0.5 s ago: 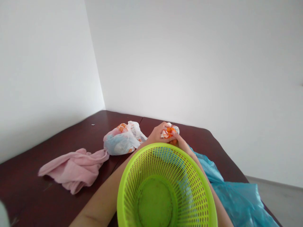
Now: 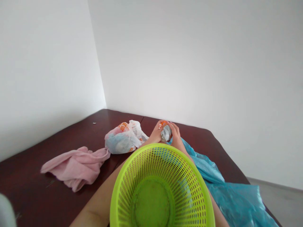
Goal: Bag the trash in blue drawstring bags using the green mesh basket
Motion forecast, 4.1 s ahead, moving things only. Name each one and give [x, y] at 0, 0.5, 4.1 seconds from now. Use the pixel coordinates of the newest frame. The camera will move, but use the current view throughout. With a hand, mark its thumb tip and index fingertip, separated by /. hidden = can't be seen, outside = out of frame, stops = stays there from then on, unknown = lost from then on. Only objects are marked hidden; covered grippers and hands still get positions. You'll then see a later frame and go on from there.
small crumpled white and orange plastic bag: [165, 131] [171, 134] [151, 134]
right hand: [160, 141]/[167, 123] [167, 139]/[167, 128] [198, 174]/[198, 156]

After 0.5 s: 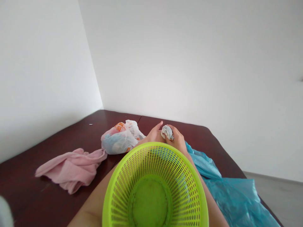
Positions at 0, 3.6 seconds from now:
small crumpled white and orange plastic bag: [167, 132] [149, 133]
left hand: [165, 120]/[175, 132] [151, 138]/[148, 130]
right hand: [164, 137]/[164, 126] [195, 171]/[195, 154]

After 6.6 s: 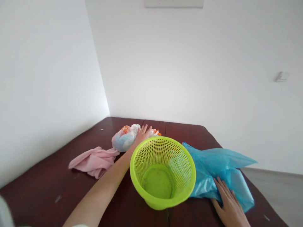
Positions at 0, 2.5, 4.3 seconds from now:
large stuffed white and orange plastic bag: [125, 139] [138, 144] hidden
left hand: [151, 137]/[151, 129] [142, 136]/[140, 137] unknown

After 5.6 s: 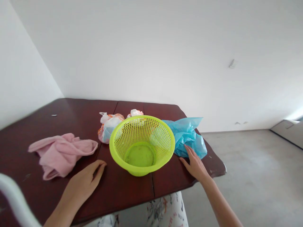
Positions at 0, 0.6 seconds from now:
blue drawstring trash bag: [182, 128] [190, 145]
right hand: [183, 156]/[184, 145] [193, 131]/[193, 135]

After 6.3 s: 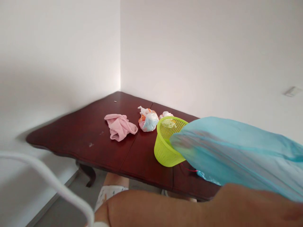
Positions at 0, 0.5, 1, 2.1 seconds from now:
blue drawstring trash bag: hidden [183, 142] [176, 142] [178, 135]

